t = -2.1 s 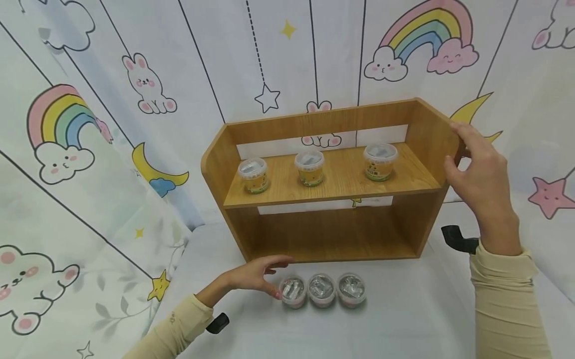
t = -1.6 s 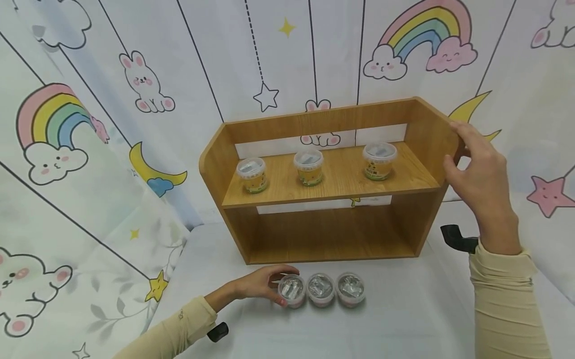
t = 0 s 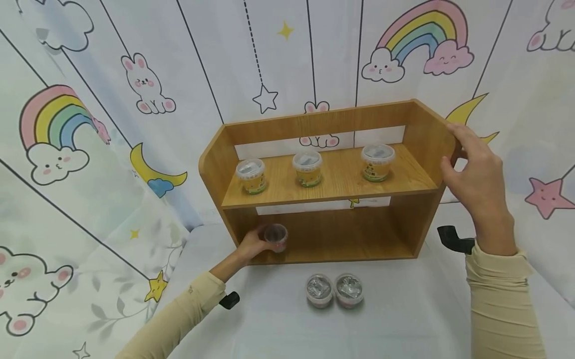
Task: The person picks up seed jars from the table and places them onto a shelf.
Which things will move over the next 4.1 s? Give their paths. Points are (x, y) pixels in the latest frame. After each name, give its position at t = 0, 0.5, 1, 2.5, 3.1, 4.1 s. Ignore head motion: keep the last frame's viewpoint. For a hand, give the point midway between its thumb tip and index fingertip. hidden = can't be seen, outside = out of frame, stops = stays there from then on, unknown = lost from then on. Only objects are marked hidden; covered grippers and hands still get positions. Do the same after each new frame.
pink seed jar with clear lid: (319, 290) (319, 290) (319, 290) (319, 290) (319, 289) (317, 255)
left hand: (279, 235) (276, 231) (275, 230) (308, 275) (320, 289) (319, 255)

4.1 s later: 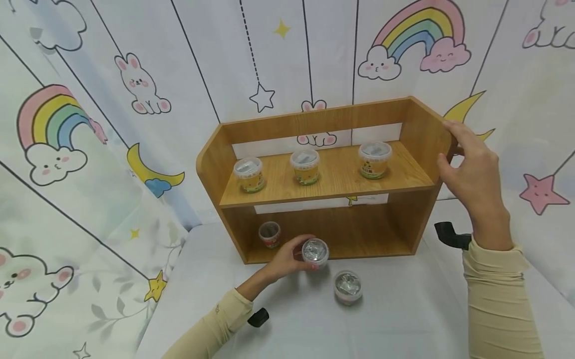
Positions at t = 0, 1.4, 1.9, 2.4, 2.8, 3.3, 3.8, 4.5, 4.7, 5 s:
pink seed jar with clear lid: (315, 253) (306, 232) stops
pink seed jar with clear lid: (348, 287) (348, 287) (348, 287) (348, 287) (348, 287) (347, 286) (350, 271) (361, 241) (362, 236) (360, 231)
left hand: (318, 254) (309, 231) (306, 238) (328, 265) (344, 281) (353, 286) (355, 272) (365, 241) (367, 237) (366, 230)

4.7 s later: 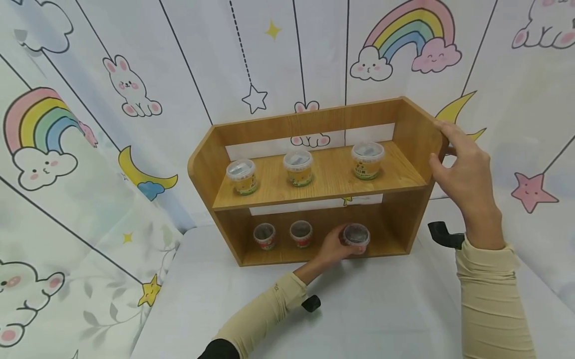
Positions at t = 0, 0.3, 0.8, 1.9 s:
left hand: (361, 237) (360, 230) (357, 227) (348, 229)

